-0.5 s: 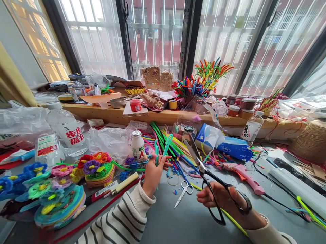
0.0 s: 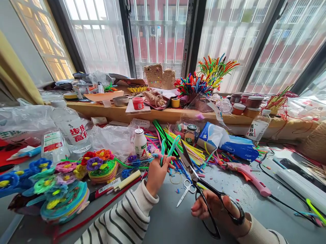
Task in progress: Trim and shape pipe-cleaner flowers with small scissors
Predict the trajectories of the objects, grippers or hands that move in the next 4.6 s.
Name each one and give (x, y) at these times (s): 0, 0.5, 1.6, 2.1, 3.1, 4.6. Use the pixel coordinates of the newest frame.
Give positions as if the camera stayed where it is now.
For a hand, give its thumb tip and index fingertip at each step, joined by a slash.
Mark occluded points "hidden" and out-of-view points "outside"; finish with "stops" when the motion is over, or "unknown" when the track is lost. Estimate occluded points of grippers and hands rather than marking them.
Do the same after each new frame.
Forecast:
large black-handled scissors: (198, 181) (208, 171) (208, 170) (209, 175) (225, 182) hidden
bent teal pipe cleaner: (169, 150) (182, 165) (189, 173) (181, 165) (170, 153) (172, 155)
left hand: (173, 157)/(173, 163) (179, 172)/(185, 175) (181, 177)/(193, 171) (175, 171)/(184, 166) (173, 157)/(174, 164) (173, 159)/(174, 171)
right hand: (225, 198)/(202, 208) (229, 185)/(213, 198) (234, 185)/(210, 192) (221, 184)/(218, 198) (227, 192)/(225, 186) (215, 175)/(211, 178)

